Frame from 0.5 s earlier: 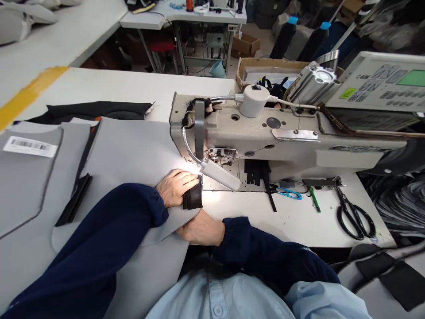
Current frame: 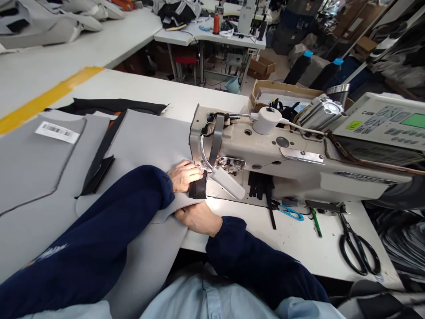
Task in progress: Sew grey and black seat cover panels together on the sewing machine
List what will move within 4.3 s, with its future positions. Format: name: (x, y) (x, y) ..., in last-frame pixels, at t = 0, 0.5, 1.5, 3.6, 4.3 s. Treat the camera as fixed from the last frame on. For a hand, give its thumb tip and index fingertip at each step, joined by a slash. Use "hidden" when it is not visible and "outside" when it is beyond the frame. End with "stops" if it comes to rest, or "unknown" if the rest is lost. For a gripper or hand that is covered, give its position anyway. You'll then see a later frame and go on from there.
grey and black seat cover: (120, 164) (126, 155) (126, 173) (114, 199) (126, 179)
left hand: (199, 181)/(203, 179) (192, 186)/(201, 183) (193, 191)/(202, 187) (167, 225)/(176, 216) (183, 197)/(184, 195)
right hand: (183, 210)/(180, 212) (186, 228)/(171, 212) (195, 205)/(196, 211) (187, 247)/(187, 242) (197, 229)/(190, 223)

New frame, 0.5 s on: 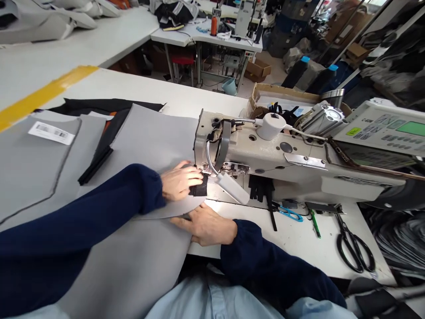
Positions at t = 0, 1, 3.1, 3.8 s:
grey and black seat cover: (126, 159) (126, 177) (115, 205) (127, 184)
left hand: (193, 189)/(203, 186) (194, 194)/(203, 190) (169, 230)/(178, 221) (185, 201)/(186, 199)
right hand: (188, 233)/(173, 217) (196, 209)/(198, 214) (190, 253)/(189, 248) (199, 233)/(192, 227)

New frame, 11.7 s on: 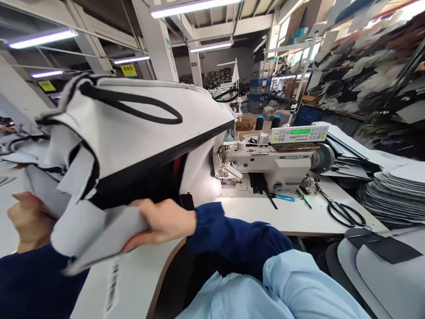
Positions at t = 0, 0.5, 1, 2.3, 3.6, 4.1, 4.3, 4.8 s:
grey and black seat cover: (136, 155) (164, 151) (179, 149) (176, 170) (176, 178) (173, 181) (173, 183) (173, 178)

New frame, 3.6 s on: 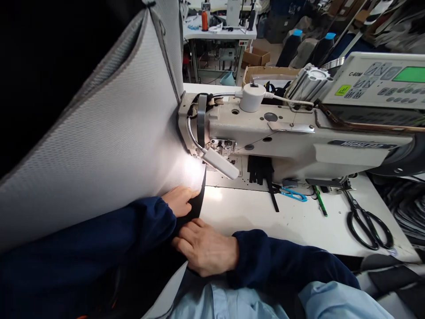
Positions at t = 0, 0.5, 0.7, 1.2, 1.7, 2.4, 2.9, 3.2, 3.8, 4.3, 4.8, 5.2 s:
grey and black seat cover: (106, 159) (101, 163) (104, 168) (105, 155) (109, 151) (102, 141) (106, 140) (109, 136) (94, 135) (93, 154) (99, 156) (101, 158)
left hand: (185, 203)/(199, 195) (186, 203)/(202, 195) (189, 201)/(203, 198) (193, 183)/(204, 183) (177, 195)/(195, 186) (191, 188)/(196, 189) (192, 176)/(197, 176) (194, 172)/(199, 174) (203, 177)/(202, 173) (154, 190)/(172, 187) (114, 194)/(139, 198) (90, 197)/(108, 211)
right hand: (184, 252)/(173, 238) (171, 253)/(177, 253) (171, 242)/(181, 242) (185, 210)/(186, 211) (184, 240)/(178, 235) (187, 205)/(187, 207) (196, 191)/(194, 195) (200, 186)/(199, 191) (203, 190)/(203, 192) (209, 216)/(195, 205) (199, 207)/(189, 193) (202, 204)/(198, 193)

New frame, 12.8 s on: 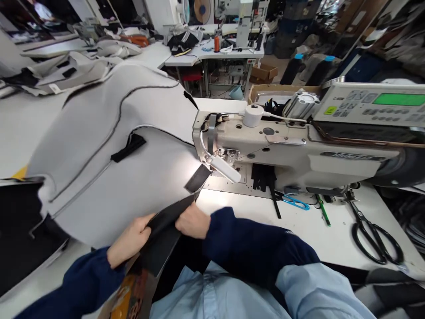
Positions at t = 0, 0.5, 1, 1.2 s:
grey and black seat cover: (116, 173) (131, 174) (133, 171) (135, 172)

